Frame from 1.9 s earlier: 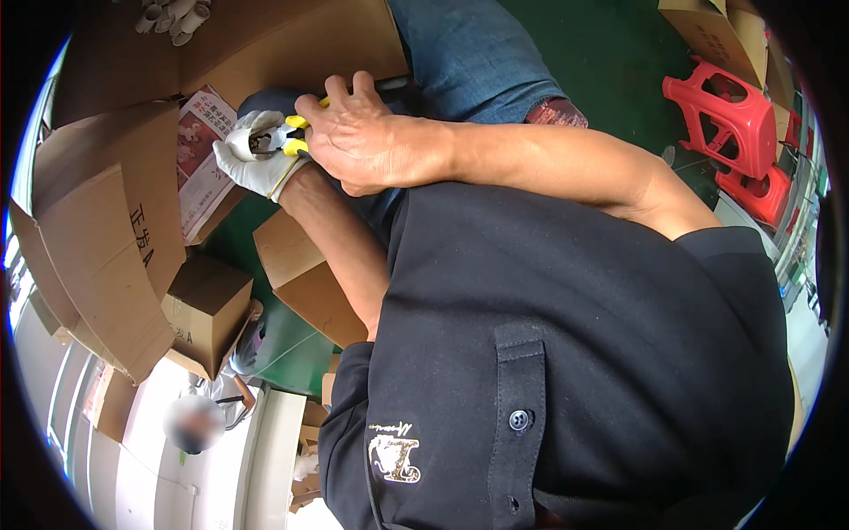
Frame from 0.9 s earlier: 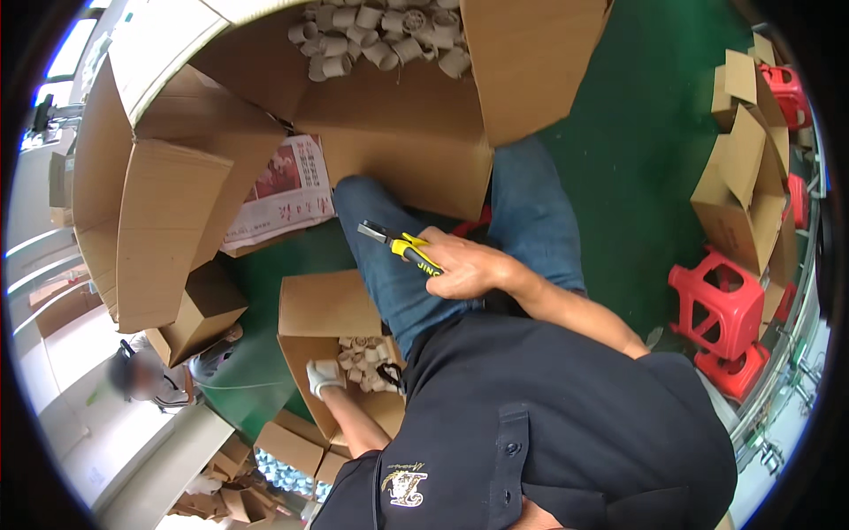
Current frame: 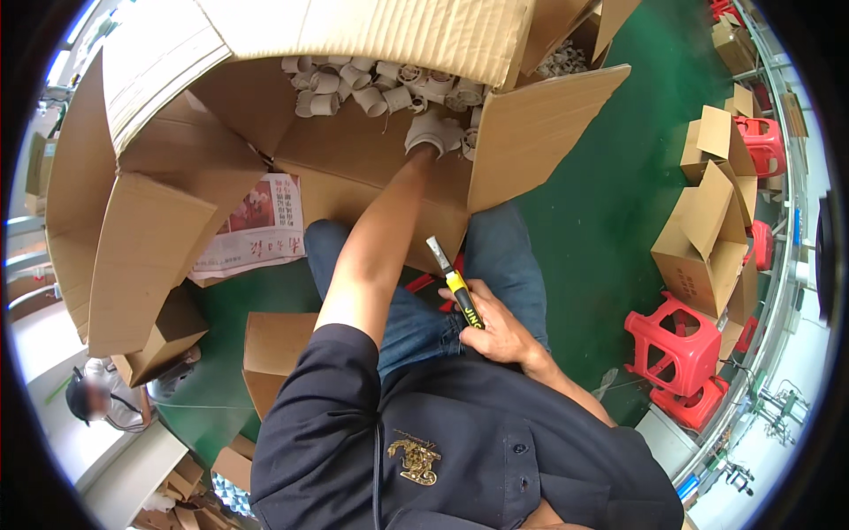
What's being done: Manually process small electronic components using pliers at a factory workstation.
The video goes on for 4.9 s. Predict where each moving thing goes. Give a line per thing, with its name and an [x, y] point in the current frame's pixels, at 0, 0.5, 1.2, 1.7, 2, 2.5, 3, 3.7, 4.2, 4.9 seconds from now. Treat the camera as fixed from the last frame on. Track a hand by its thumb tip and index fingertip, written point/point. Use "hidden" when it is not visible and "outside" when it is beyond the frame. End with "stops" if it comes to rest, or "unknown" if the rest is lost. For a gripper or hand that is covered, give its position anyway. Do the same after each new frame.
yellow and black pliers: [454, 278] [451, 279] [364, 312] [365, 301] [360, 305] [361, 309] [356, 306] [349, 304] [341, 319] [359, 322]
white lamp socket: [451, 134] [393, 177] [312, 298] [328, 298] [322, 295] [323, 296] [324, 295] [326, 297] [317, 314] [313, 364]
left hand: [458, 125]/[446, 121] [387, 154]/[398, 155] [282, 274]/[303, 267] [287, 271]/[310, 264] [287, 276]/[306, 262] [283, 276]/[304, 263] [284, 275]/[306, 262] [284, 277]/[310, 266] [271, 297]/[293, 266] [310, 327]/[286, 273]
right hand: [468, 336]/[445, 292] [461, 334]/[441, 292] [412, 346]/[399, 328] [403, 335]/[401, 324] [399, 343]/[391, 327] [400, 345]/[397, 326] [393, 346]/[387, 320] [379, 347]/[376, 320] [386, 354]/[372, 340] [398, 351]/[365, 326]

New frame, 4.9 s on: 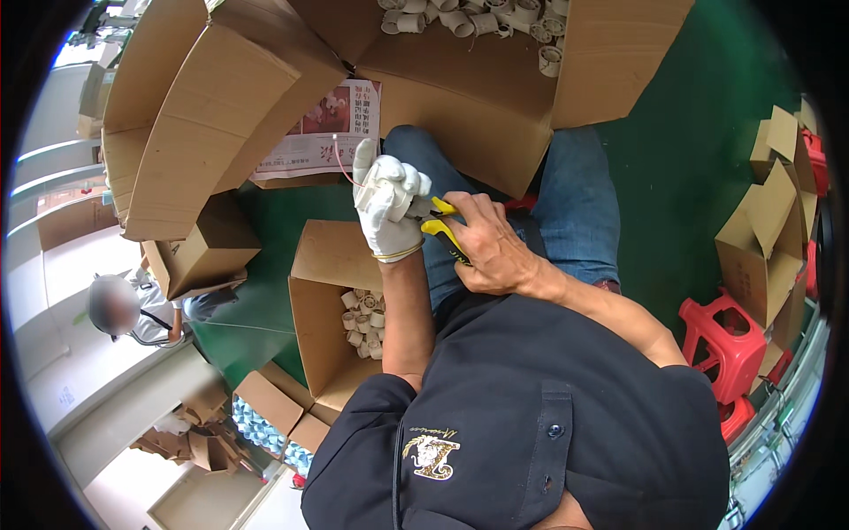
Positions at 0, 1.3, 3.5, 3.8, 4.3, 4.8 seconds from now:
yellow and black pliers: [432, 216] [389, 210] [415, 207] stops
white lamp socket: [389, 199] [344, 192] [367, 189] stops
left hand: [382, 198]/[366, 142] [324, 179]/[345, 177] [337, 170]/[364, 173] [337, 171]/[363, 174] [338, 172]/[361, 175] [331, 175]/[361, 171]
right hand: [468, 256]/[438, 221] [411, 234]/[418, 214] [446, 250]/[445, 230] [443, 265]/[441, 248] [446, 257]/[447, 236] [444, 250]/[446, 234]

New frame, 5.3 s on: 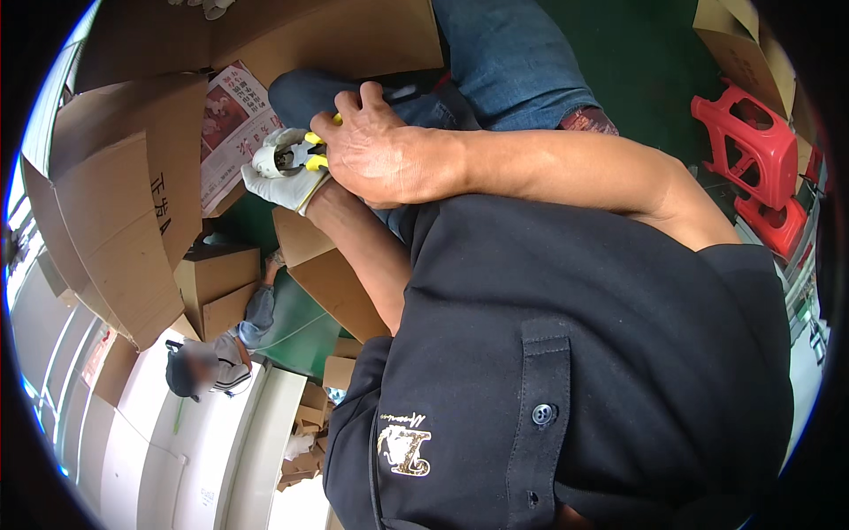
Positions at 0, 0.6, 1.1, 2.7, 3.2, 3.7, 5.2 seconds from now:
yellow and black pliers: [312, 151] [312, 153] [315, 177] [378, 73] [336, 151] [335, 144] [320, 165]
white lamp socket: [275, 160] [274, 162] [278, 183] hidden hidden hidden hidden
white lamp socket: hidden hidden hidden [262, 98] [292, 166] [302, 156] [303, 173]
left hand: [239, 167]/[262, 150] [238, 166]/[261, 155] [245, 190]/[268, 185] [247, 101]/[254, 78] [265, 176]/[263, 149] [271, 165]/[276, 140] [264, 176]/[296, 153]
right hand: [377, 175]/[364, 152] [375, 175]/[364, 152] [369, 197]/[359, 184] [443, 110]/[389, 88] [398, 158]/[386, 148] [395, 148]/[383, 136] [379, 176]/[362, 160]

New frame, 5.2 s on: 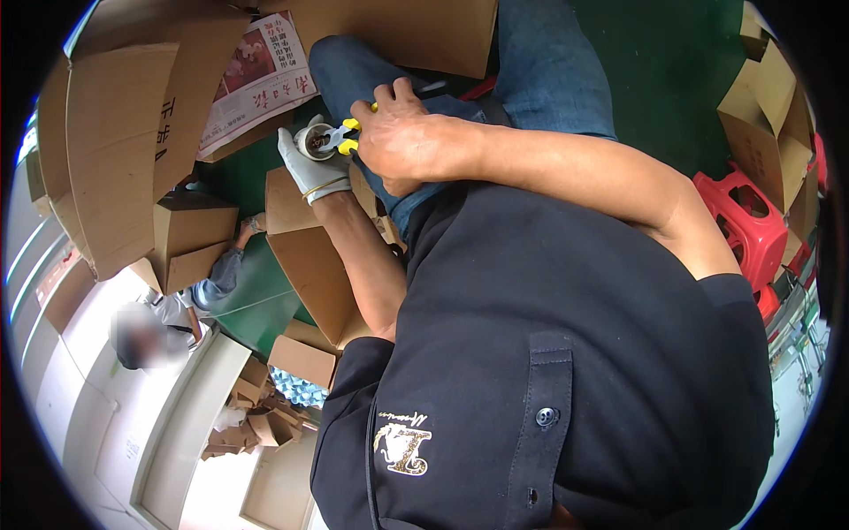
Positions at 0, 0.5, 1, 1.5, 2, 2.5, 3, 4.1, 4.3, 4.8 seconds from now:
yellow and black pliers: [345, 136] [346, 139] [347, 153] [336, 147] [329, 152] [336, 151] [339, 150] [346, 148] stops
white lamp socket: [317, 142] [318, 142] [305, 153] [296, 148] [295, 152] [298, 149] [301, 148] [309, 146] [304, 146] [298, 144]
left hand: [277, 133]/[317, 119] [281, 131]/[305, 121] [272, 148]/[270, 131] [270, 143]/[274, 132] [271, 144]/[276, 134] [270, 145]/[276, 136] [271, 147]/[278, 137] [276, 137]/[291, 132] stops
right hand: [401, 165]/[387, 144] [397, 174]/[386, 153] [403, 177]/[389, 162] [388, 182]/[382, 165] [366, 181]/[359, 154] [391, 195]/[379, 170] [387, 194]/[378, 172] [393, 188]/[388, 173] [396, 179]/[389, 161] [394, 182]/[386, 162]

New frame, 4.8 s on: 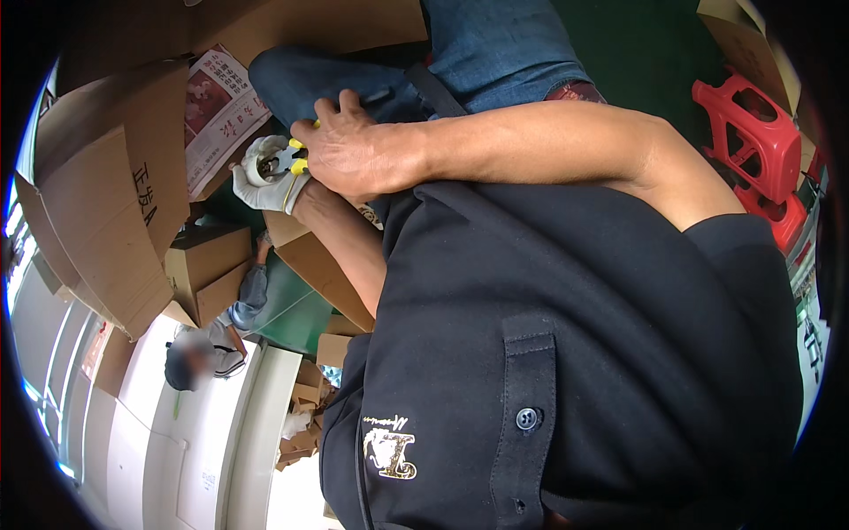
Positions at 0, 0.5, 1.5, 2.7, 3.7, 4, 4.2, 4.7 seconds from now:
yellow and black pliers: [296, 156] [292, 162] [301, 169] [411, 8] [407, 16] [404, 12] [398, 15] [382, 38]
white lamp socket: [264, 167] [261, 174] [265, 192] hidden hidden hidden hidden hidden
white lamp socket: hidden hidden hidden hidden outside outside [248, 1] [262, 28]
left hand: [230, 171]/[247, 159] [229, 177]/[246, 163] [240, 202]/[253, 192] outside outside [211, 5]/outside [211, 16]/outside [229, 42]/[244, 15]
right hand: [355, 175]/[344, 158] [353, 182]/[338, 166] [359, 188]/[349, 176] [449, 57]/[412, 30] [445, 69]/[409, 41] [444, 66]/[406, 37] [443, 70]/[403, 41] [442, 83]/[392, 57]

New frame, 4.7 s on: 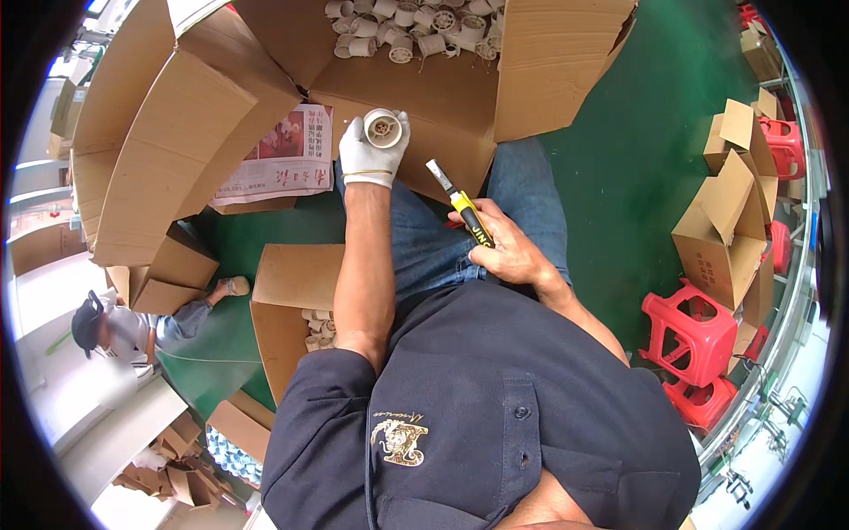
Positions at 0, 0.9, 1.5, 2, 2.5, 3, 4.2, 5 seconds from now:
yellow and black pliers: [460, 201] [412, 187] [406, 186] [398, 183] [394, 183] [413, 203] [397, 213] [398, 217]
white lamp socket: [382, 129] [362, 162] [360, 167] [360, 168] [356, 169] [381, 174] [364, 183] [363, 192]
left hand: [356, 117]/[379, 108] [333, 146]/[359, 139] [333, 150]/[358, 143] [338, 151]/[361, 149] [335, 152]/[359, 150] [359, 162]/[363, 134] [348, 164]/[349, 148] [345, 172]/[343, 162]
right hand: [479, 252]/[457, 217] [447, 227]/[441, 215] [438, 224]/[437, 213] [423, 231]/[422, 212] [418, 231]/[417, 212] [443, 251]/[410, 215] [429, 255]/[420, 243] [425, 256]/[408, 244]

